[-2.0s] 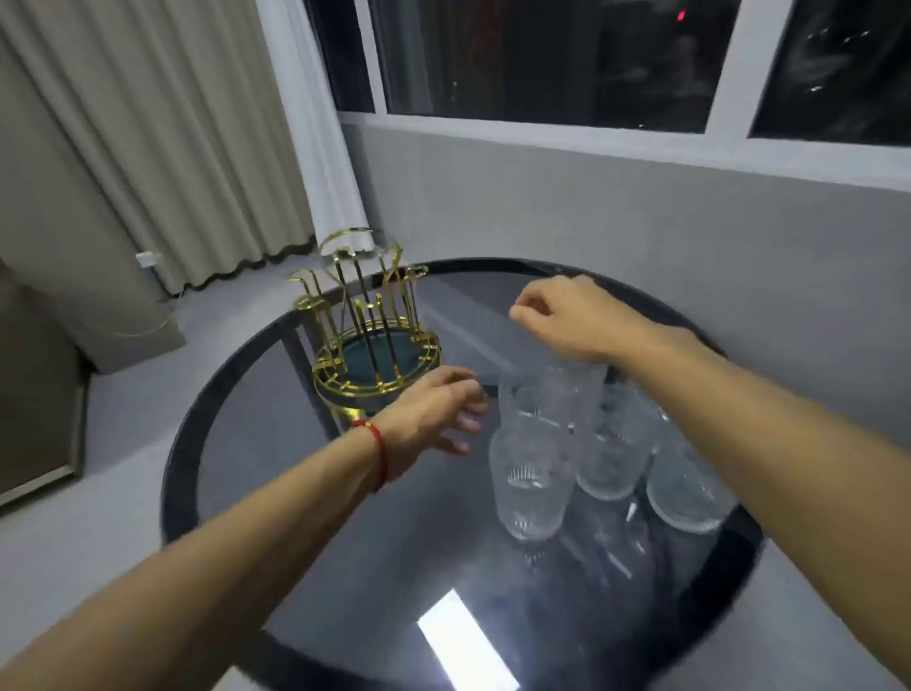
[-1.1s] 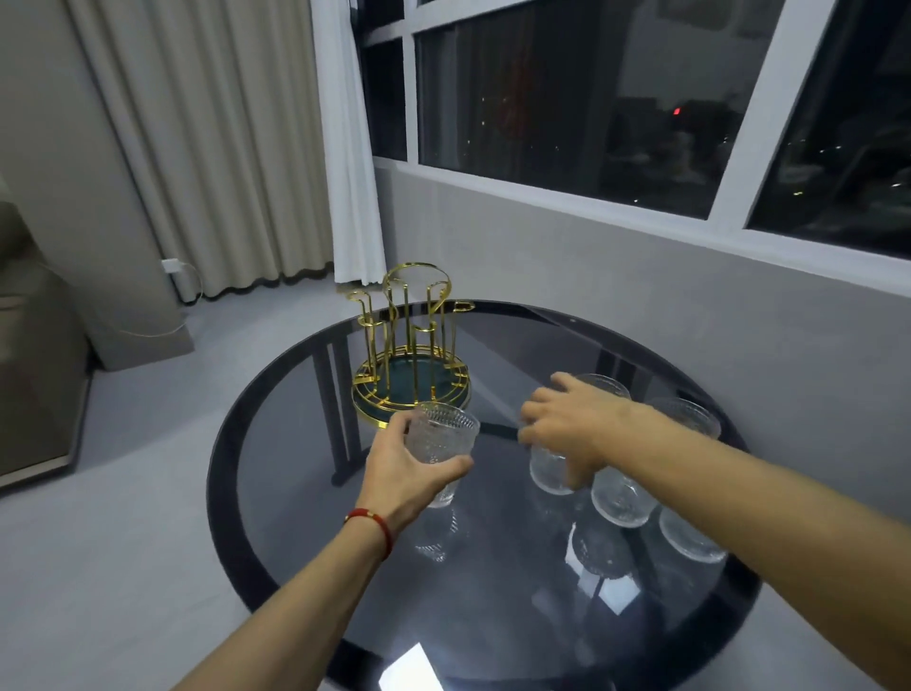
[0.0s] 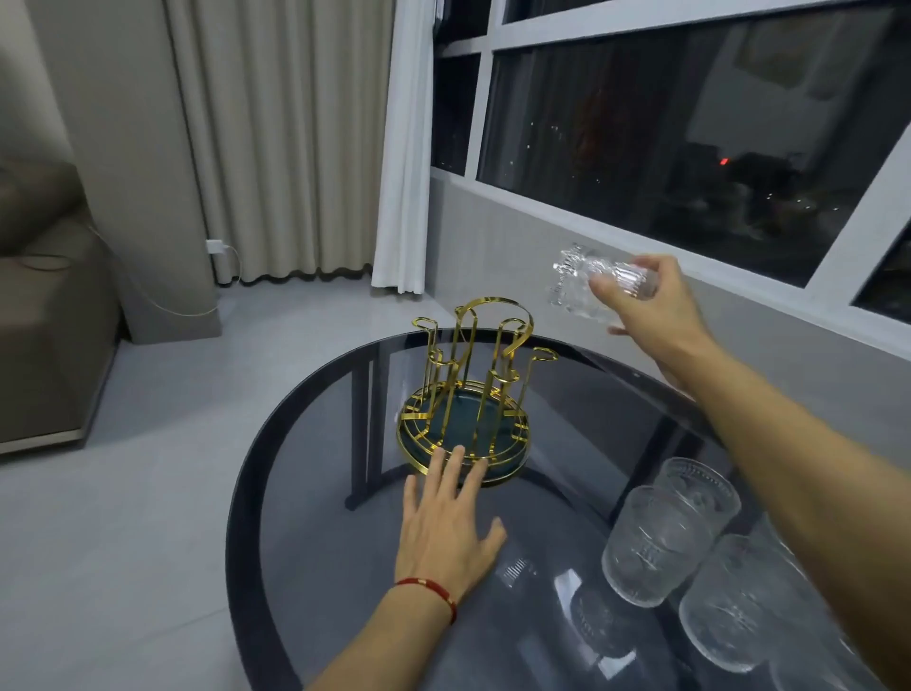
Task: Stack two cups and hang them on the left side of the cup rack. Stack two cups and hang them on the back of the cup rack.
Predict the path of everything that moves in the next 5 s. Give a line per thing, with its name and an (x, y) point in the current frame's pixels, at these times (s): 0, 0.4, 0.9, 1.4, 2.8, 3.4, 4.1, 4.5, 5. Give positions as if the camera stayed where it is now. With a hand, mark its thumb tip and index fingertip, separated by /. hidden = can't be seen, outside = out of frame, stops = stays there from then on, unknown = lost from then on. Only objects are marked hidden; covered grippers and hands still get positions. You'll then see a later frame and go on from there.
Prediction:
ribbed clear glass cup: (601, 284) (477, 292) (464, 339) stops
ribbed clear glass cup: (653, 546) (653, 546) (653, 546) (653, 546) (540, 465) (603, 311) (518, 336) (511, 341) (506, 352)
left hand: (499, 510)/(483, 450) (498, 513)/(484, 449) (503, 517)/(485, 453) (493, 512)/(481, 455) (585, 486)/(536, 447) (495, 506)/(494, 461) (487, 510)/(487, 464) stops
right hand: (590, 277)/(624, 264) (462, 293)/(475, 253) (460, 333)/(451, 310) (485, 270)/(492, 283) (571, 464)/(533, 467) (602, 288)/(656, 274) (513, 312)/(517, 288) (510, 347)/(501, 308) (549, 339)/(537, 282)

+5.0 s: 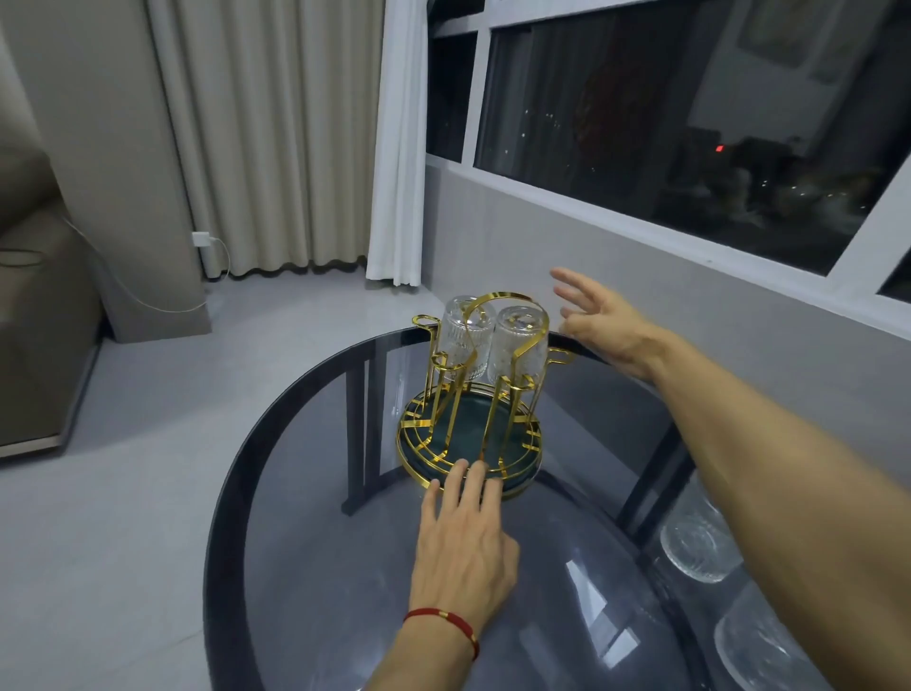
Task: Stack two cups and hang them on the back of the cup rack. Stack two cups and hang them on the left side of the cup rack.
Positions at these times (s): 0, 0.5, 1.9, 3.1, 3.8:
ribbed clear glass cup: (762, 644) (762, 644) (566, 524) (427, 293) (417, 348)
left hand: (496, 526)/(495, 477) (599, 602)/(600, 535) (610, 551)/(543, 484) (509, 539)/(493, 467) (502, 538)/(493, 469)
right hand: (561, 335)/(547, 273) (731, 561)/(687, 502) (619, 531)/(573, 515) (411, 274)/(447, 222) (404, 347)/(419, 294)

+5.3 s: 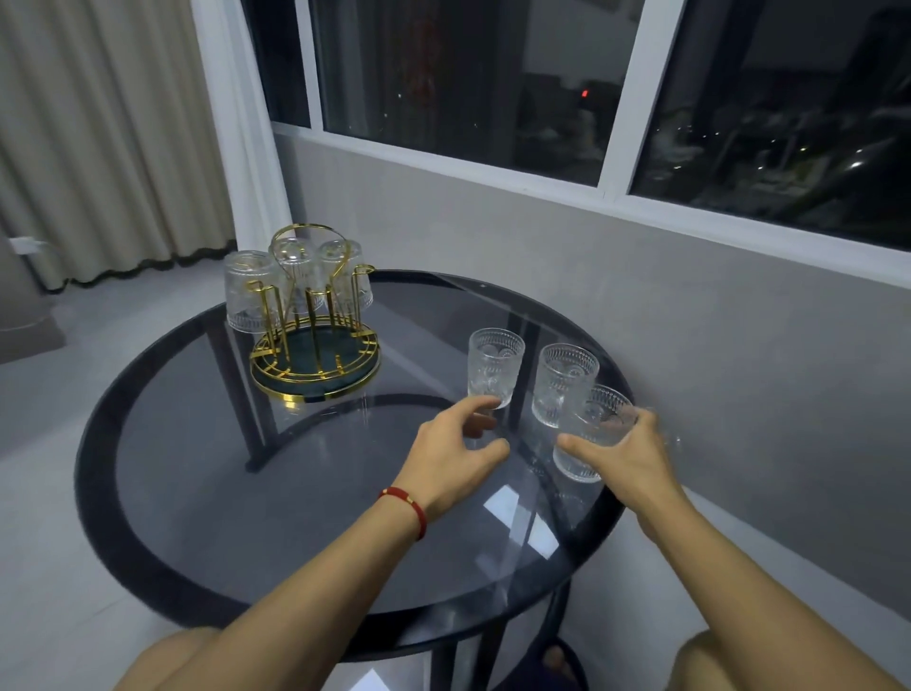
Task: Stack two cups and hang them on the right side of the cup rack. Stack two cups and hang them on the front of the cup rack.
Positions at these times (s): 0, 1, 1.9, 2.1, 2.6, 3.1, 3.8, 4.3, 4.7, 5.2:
ribbed clear glass cup: (592, 433) (404, 374) (382, 262) (365, 271) (360, 297) stops
ribbed clear glass cup: (494, 368) (494, 368) (494, 368) (494, 368) (494, 368) (494, 368) (494, 368) (471, 379) (396, 378) (314, 299)
left hand: (502, 441)/(501, 399) (413, 361)/(378, 334) (343, 401)/(335, 362) (344, 401)/(336, 364) (342, 400)/(336, 363) (343, 401)/(336, 364) (508, 383)/(451, 332) (498, 373)/(447, 341) (404, 366)/(363, 352) (338, 422)/(322, 377)
right hand: (556, 436)/(618, 408) (435, 360)/(405, 362) (365, 241)/(412, 216) (340, 258)/(378, 223) (337, 300)/(360, 249) (381, 316)/(391, 269) (522, 369)/(516, 352) (526, 383)/(519, 364) (428, 374)/(406, 382) (320, 294)/(350, 262)

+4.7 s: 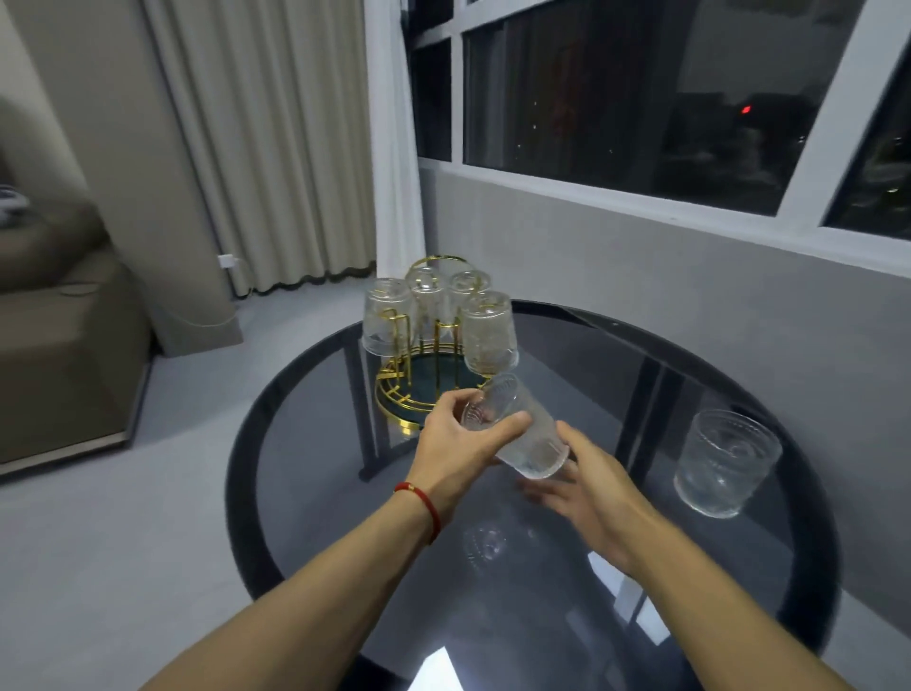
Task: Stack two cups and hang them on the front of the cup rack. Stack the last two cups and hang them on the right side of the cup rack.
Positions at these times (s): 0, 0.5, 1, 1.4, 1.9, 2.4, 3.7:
ribbed clear glass cup: (517, 426) (442, 336) (387, 307) (391, 346) stops
ribbed clear glass cup: (725, 463) (725, 463) (725, 463) (725, 463) (725, 463) (725, 463) (477, 328)
left hand: (528, 416)/(485, 393) (450, 459)/(439, 408) (445, 458)/(434, 415) (445, 458)/(433, 412) (434, 451)/(431, 406) (524, 466)/(543, 425) (440, 462)/(436, 396)
right hand: (553, 426)/(527, 431) (452, 333)/(484, 299) (362, 293)/(392, 249) (369, 320)/(410, 291) (474, 369)/(472, 332) (679, 459)/(819, 431) (480, 318)/(509, 275)

